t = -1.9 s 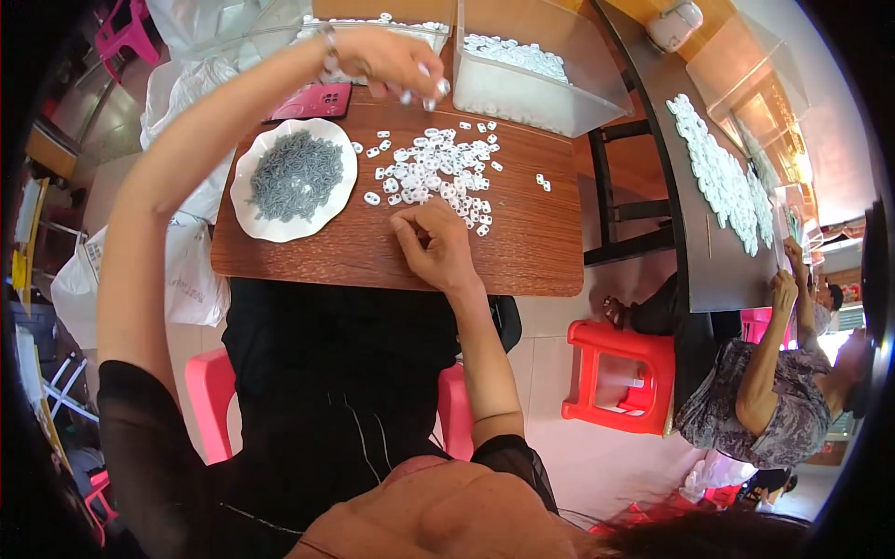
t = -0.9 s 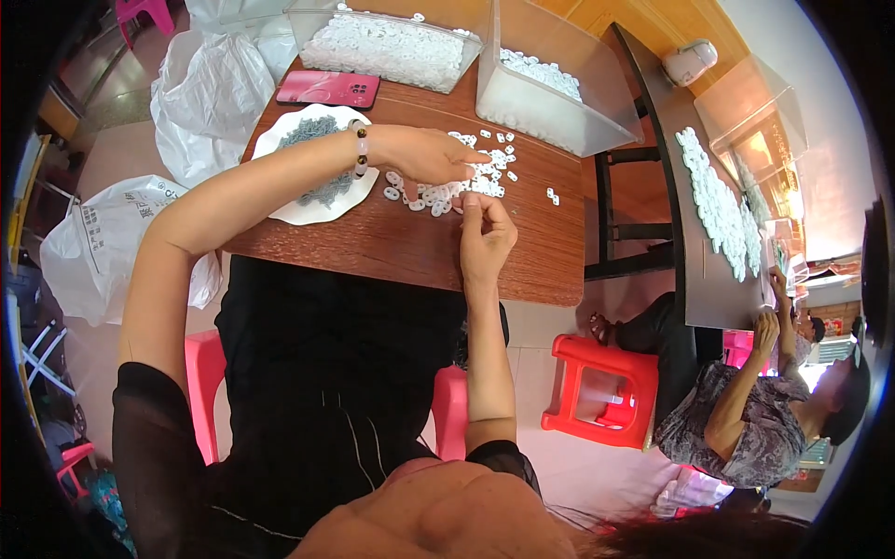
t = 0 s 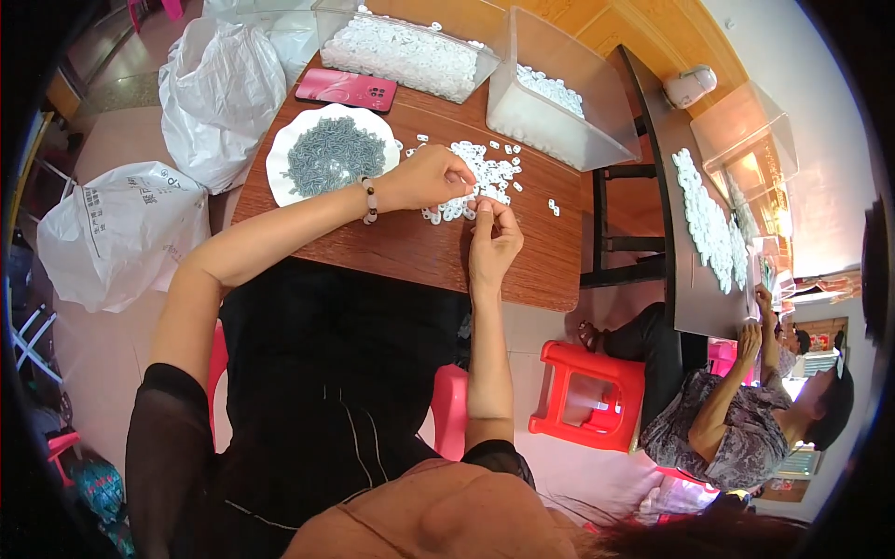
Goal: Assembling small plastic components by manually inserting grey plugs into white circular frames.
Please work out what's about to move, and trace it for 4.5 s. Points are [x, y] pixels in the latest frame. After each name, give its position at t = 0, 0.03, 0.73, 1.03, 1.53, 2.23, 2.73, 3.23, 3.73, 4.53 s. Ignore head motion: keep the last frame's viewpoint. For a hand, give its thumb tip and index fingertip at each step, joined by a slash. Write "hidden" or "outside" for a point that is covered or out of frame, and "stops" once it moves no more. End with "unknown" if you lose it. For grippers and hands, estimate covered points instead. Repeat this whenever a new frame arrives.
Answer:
white oval plastic frame: hidden hidden hidden hidden hidden [426, 206] [461, 214] [437, 231] [418, 239] hidden
left hand: [461, 189]/[467, 185] [463, 187]/[466, 186] [368, 239]/[374, 247] [366, 252]/[371, 257] [369, 249]/[375, 248] [363, 238]/[372, 240] [321, 206]/[324, 200] [317, 172]/[312, 162] [320, 173]/[316, 169] [334, 151]/[339, 159]
right hand: [486, 202]/[477, 201] [486, 202]/[476, 201] [465, 206]/[466, 203] [437, 217]/[440, 211] [434, 214]/[437, 207] [432, 211]/[434, 205] [466, 219]/[468, 217] [442, 236]/[446, 232] [419, 243]/[422, 236] [368, 170]/[367, 164]

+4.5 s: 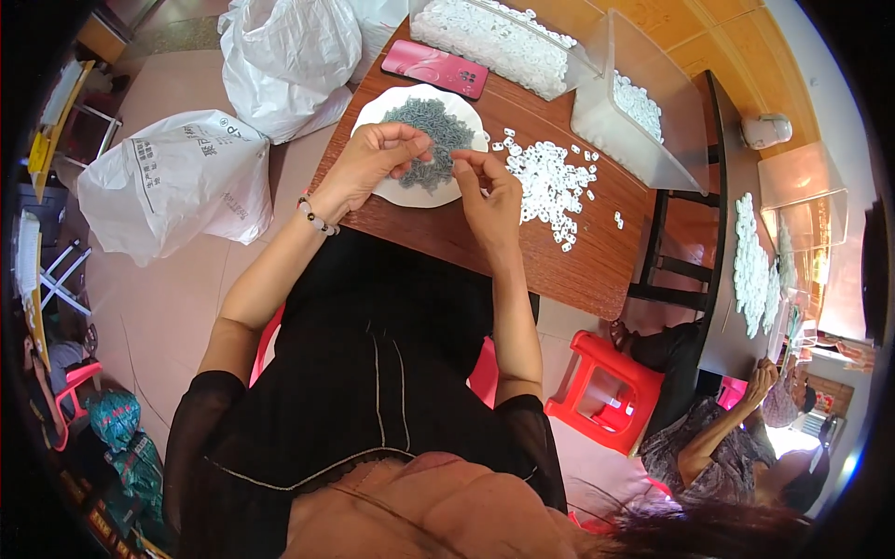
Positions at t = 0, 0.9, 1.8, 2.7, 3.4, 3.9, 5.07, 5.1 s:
small grey plug: [429, 148] [410, 144] hidden hidden hidden [471, 245] stops
left hand: [427, 141]/[429, 147] [427, 149]/[429, 144] [471, 217]/[468, 224] [469, 234]/[469, 237] stops
right hand: [457, 164]/[456, 156] [460, 162]/[456, 160] [484, 229]/[486, 221] [493, 241]/[487, 246] [484, 241]/[483, 244] stops

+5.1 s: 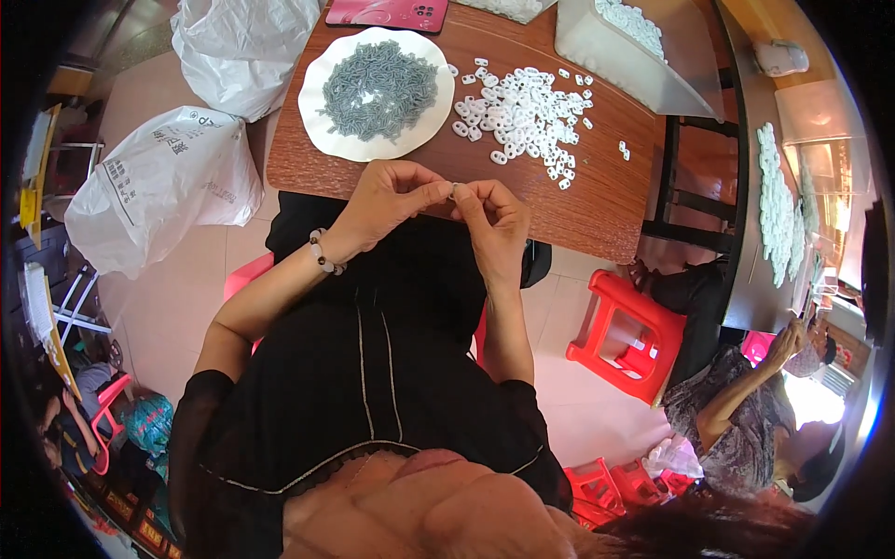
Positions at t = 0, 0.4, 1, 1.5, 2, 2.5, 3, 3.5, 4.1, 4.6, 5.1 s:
white oval plastic frame: [456, 190] [516, 187] [523, 183] [500, 185] [489, 194] [487, 194] stops
white oval plastic cover: [499, 157] [499, 157] [487, 169] [470, 170] [470, 175] [470, 177] stops
left hand: [446, 187]/[449, 190] [481, 173]/[481, 162] [490, 175]/[486, 163] [459, 168]/[464, 171] [455, 174]/[463, 176] [453, 179]/[460, 181] [454, 180]/[459, 181] [450, 176]/[462, 183] [452, 181]/[462, 182] stops
right hand: [461, 190]/[459, 195] [523, 186]/[515, 191] [531, 184]/[524, 188] [510, 187]/[502, 190] [496, 193]/[492, 201] [494, 193]/[492, 200] [488, 194]/[489, 200] stops

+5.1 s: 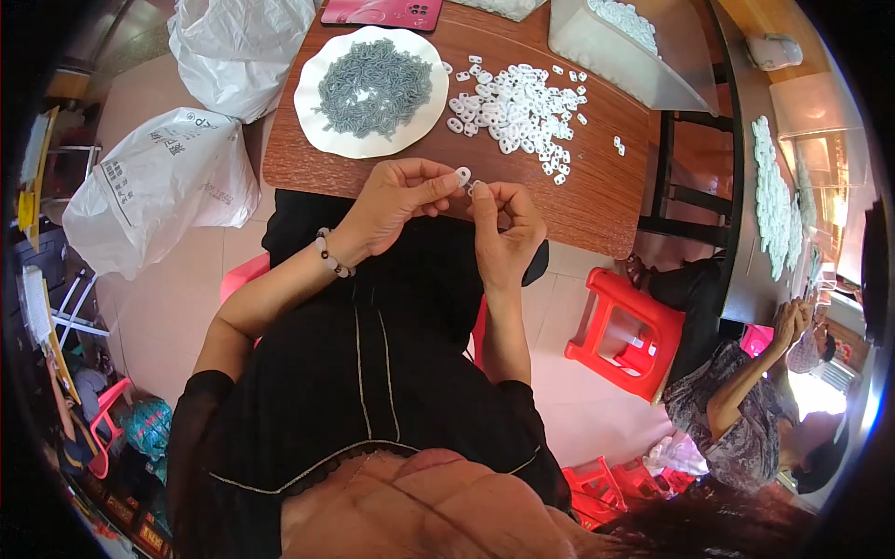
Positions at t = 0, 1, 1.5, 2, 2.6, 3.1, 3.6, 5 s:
white oval plastic frame: [477, 192] [480, 199] [487, 196] [488, 200] [486, 199] [486, 202] [488, 199] [494, 169]
white oval plastic cover: [461, 176] [473, 191] [483, 187] [485, 191] [486, 194] [486, 198] [487, 198] [494, 167]
left hand: [449, 179]/[457, 180] [461, 190]/[461, 200] [466, 180]/[472, 201] [475, 192]/[475, 204] [477, 196]/[474, 210] [474, 202]/[482, 203] [475, 200]/[479, 209] [468, 171]/[475, 181]

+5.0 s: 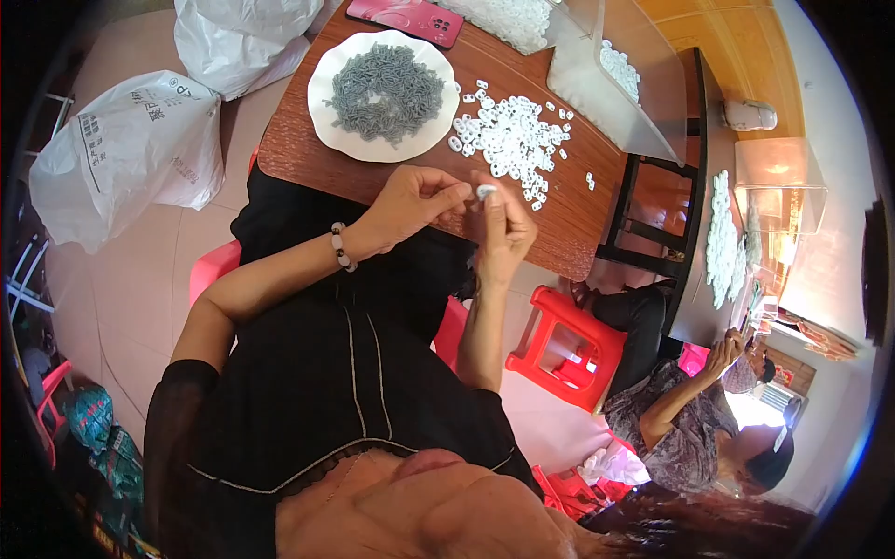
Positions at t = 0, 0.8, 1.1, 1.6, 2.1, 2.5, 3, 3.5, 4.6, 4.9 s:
left hand: [465, 190]/[467, 200] [429, 184]/[430, 195] [430, 186]/[431, 197] [428, 191]/[432, 199] [421, 194]/[428, 198] [385, 148]/[394, 147] [373, 112]/[380, 110] [410, 122]/[415, 138] [421, 175]/[421, 178] [421, 177]/[420, 180]
right hand: [496, 193]/[485, 178] [597, 119]/[594, 119] [494, 179]/[505, 179] [493, 163]/[502, 157] [422, 124]/[428, 107] [415, 115]/[421, 109] [417, 106]/[421, 105] [429, 121]/[433, 110] [539, 211]/[543, 203] [536, 209]/[539, 202]

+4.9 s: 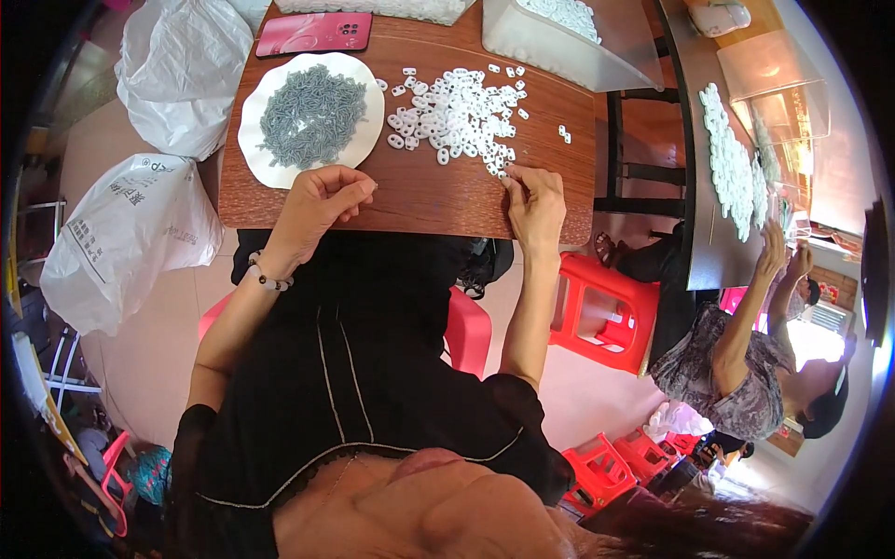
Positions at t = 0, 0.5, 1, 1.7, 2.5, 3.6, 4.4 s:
white oval plastic frame: [503, 176] [503, 176] [495, 175] [429, 205] [411, 210] [402, 214] [403, 211]
right hand: [512, 180]/[513, 172] [508, 182]/[509, 172] [505, 183]/[505, 176] [437, 203]/[432, 205] [419, 209]/[422, 213] [410, 212]/[415, 218] [410, 208]/[411, 213]

